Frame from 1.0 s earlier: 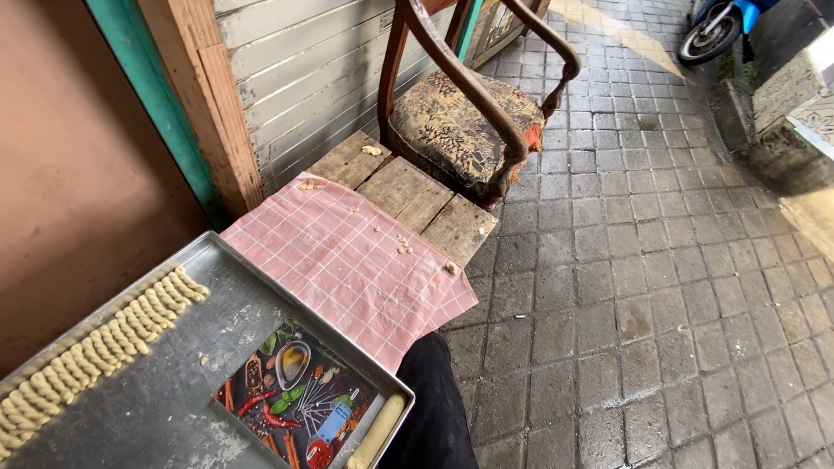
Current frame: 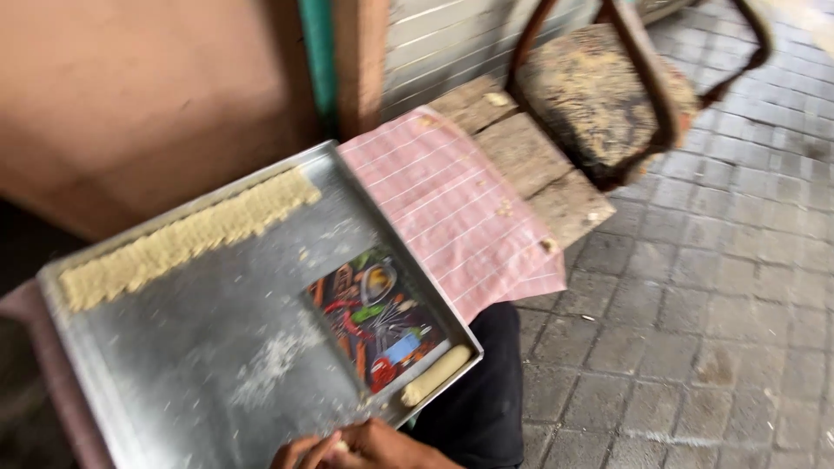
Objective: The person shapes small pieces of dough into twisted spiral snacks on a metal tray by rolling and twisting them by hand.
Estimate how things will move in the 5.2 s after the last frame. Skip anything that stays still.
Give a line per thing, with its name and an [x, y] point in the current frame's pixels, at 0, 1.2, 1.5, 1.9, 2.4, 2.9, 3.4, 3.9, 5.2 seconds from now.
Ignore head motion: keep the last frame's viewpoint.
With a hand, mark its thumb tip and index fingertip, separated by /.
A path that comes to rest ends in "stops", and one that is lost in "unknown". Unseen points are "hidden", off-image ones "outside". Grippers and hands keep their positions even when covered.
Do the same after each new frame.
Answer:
small piece of dough: hidden [331, 449] [327, 449] [337, 443] [327, 452] [321, 446] [315, 440] hidden hidden
left hand: [329, 454]/[335, 438] [354, 463]/[334, 419] [341, 450]/[331, 426] [352, 462]/[340, 421] [339, 453]/[330, 439] [360, 463]/[349, 422] [318, 444]/[317, 406] [339, 460]/[338, 424] unknown
right hand: [333, 453]/[339, 462] [333, 435]/[324, 451] [331, 433]/[331, 454] [341, 444]/[339, 454] [344, 432]/[327, 464] [340, 450]/[341, 461] [328, 449]/[313, 437] [306, 466]/[262, 432] [276, 441]/[278, 402]

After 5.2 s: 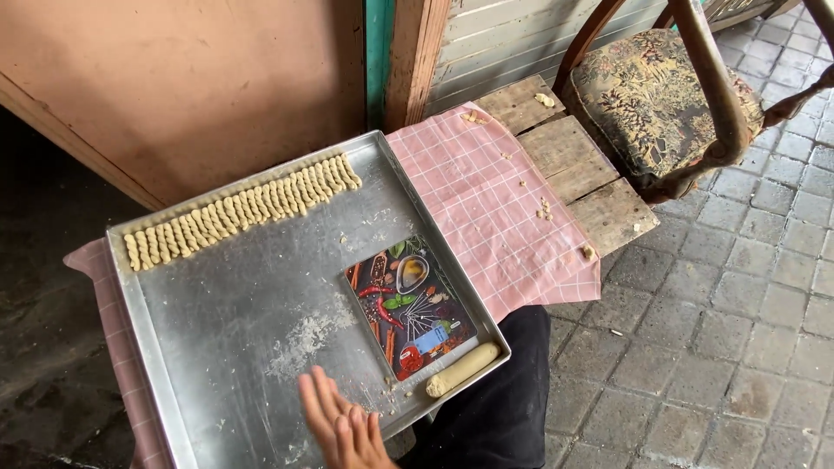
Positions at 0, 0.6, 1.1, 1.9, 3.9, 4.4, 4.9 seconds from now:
right hand: [309, 417]/[315, 380] [308, 413]/[312, 394] [273, 461]/[301, 388] [317, 466]/[323, 403] unknown

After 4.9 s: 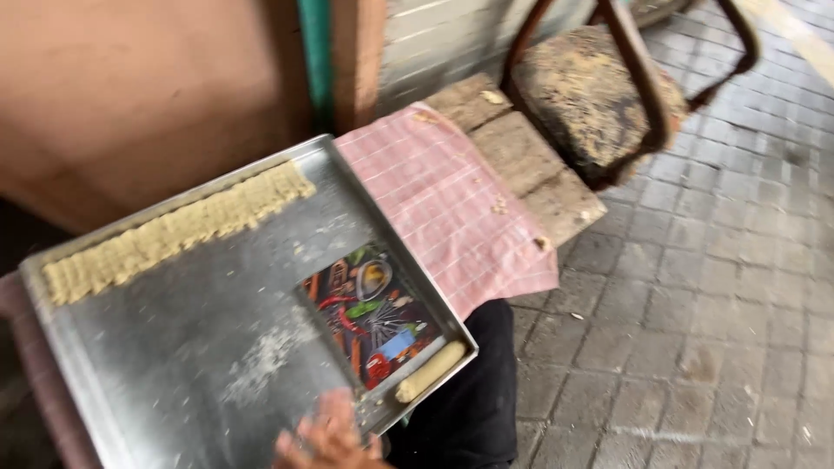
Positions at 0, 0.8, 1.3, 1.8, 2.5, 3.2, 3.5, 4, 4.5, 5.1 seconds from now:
small piece of dough: hidden [302, 453] [303, 432] hidden hidden hidden hidden [310, 464] [327, 453] [319, 449]
left hand: [339, 421]/[336, 386] [225, 462]/[249, 408] [313, 449]/[294, 415] [255, 453]/[278, 392] outside/[284, 395] outside/[287, 407] [348, 429]/[345, 386] [232, 468]/[279, 398] [338, 457]/[320, 433] [315, 448]/[314, 439]
right hand: outside/[256, 461] [306, 446]/[296, 446] [316, 417]/[302, 422] outside/[243, 468] outside outside outside/[287, 435] [328, 466]/[313, 454] [335, 441]/[318, 442] [318, 454]/[310, 451]

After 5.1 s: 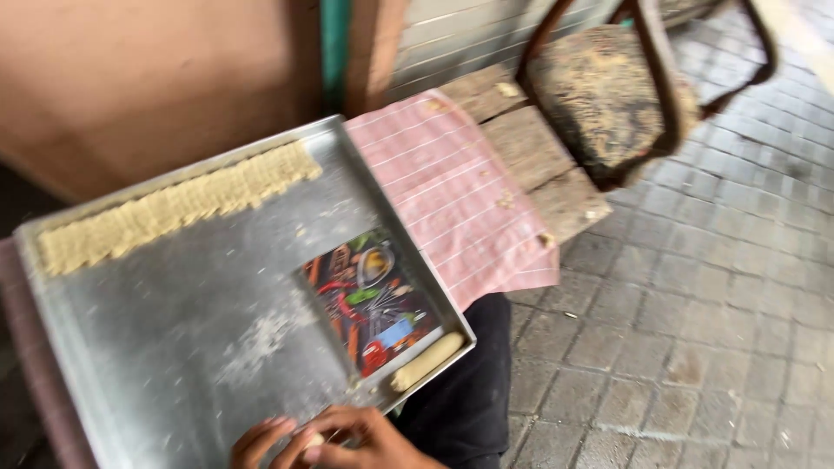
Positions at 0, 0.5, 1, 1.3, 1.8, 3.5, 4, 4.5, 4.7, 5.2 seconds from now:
left hand: [307, 440]/[307, 432] [288, 435]/[302, 419] [319, 442]/[308, 422] [321, 452]/[325, 430] [313, 447]/[323, 419] unknown
right hand: [313, 449]/[304, 445] [308, 447]/[295, 425] [319, 434]/[312, 415] [322, 442]/[317, 437] [311, 440]/[307, 425] [262, 445]/[276, 398] [269, 433]/[288, 381] [303, 443]/[272, 421] outside/[251, 467] [272, 409]/[262, 379]

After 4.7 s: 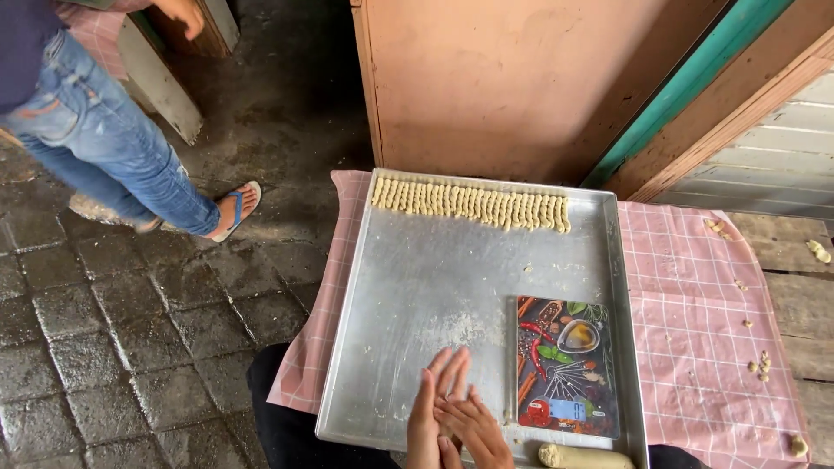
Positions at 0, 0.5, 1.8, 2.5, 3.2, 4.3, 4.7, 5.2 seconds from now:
left hand: [425, 387]/[455, 359] [403, 327]/[402, 307] [406, 320]/[395, 296] [405, 320]/[395, 297] [405, 317]/[396, 295] [408, 320]/[398, 296] stops
right hand: [437, 439]/[435, 413] [449, 384]/[455, 356] [418, 296]/[450, 266] [414, 276]/[441, 247] [454, 343]/[456, 309] [427, 306]/[446, 279] [420, 336]/[444, 303] [423, 330]/[441, 298]

